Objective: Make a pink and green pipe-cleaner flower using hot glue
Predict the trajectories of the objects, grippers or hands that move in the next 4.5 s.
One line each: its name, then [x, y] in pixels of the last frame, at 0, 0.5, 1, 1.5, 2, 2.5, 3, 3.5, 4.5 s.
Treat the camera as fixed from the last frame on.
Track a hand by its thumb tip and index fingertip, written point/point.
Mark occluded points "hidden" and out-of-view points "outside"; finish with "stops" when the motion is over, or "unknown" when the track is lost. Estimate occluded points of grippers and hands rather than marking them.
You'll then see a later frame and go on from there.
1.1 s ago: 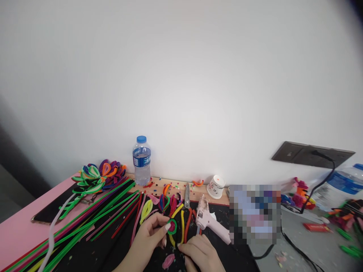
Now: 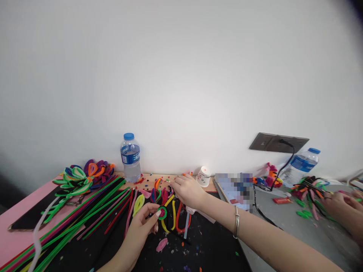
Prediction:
pink and green pipe-cleaner coil: [162, 213] [164, 215] [167, 220] [167, 223] [167, 225] [167, 227] [163, 215] [163, 211] [166, 220]
short black pipe cleaner: hidden [182, 197] [176, 215] [175, 217] [175, 220] [176, 221] [176, 208] [185, 201] [186, 198]
left hand: [162, 210]/[159, 209] [165, 212]/[162, 210] [166, 215]/[162, 208] [167, 217]/[163, 209] [167, 219]/[164, 210] [166, 221]/[164, 211] [163, 213]/[164, 208] [162, 211]/[162, 204] [167, 221]/[165, 213]
right hand: [175, 188]/[174, 191] [179, 195]/[172, 195] [177, 219]/[170, 212] [174, 224]/[168, 215] [174, 230]/[167, 218] [176, 232]/[168, 221] [178, 216]/[172, 205] [184, 204]/[185, 202] [178, 202]/[182, 205]

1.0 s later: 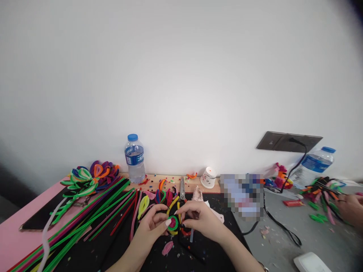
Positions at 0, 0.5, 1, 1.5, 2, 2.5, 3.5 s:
pink and green pipe-cleaner coil: [173, 223] [173, 225] [173, 228] [173, 230] [169, 217] [168, 214] [172, 223]
short black pipe cleaner: [181, 218] [181, 220] [181, 223] [182, 224] [182, 211] [191, 204] [192, 200]
right hand: [183, 222]/[176, 215] [180, 228]/[174, 218] [180, 233]/[173, 221] [182, 235]/[174, 224] [184, 219]/[177, 207] [190, 206]/[191, 204] [184, 205]/[187, 208]

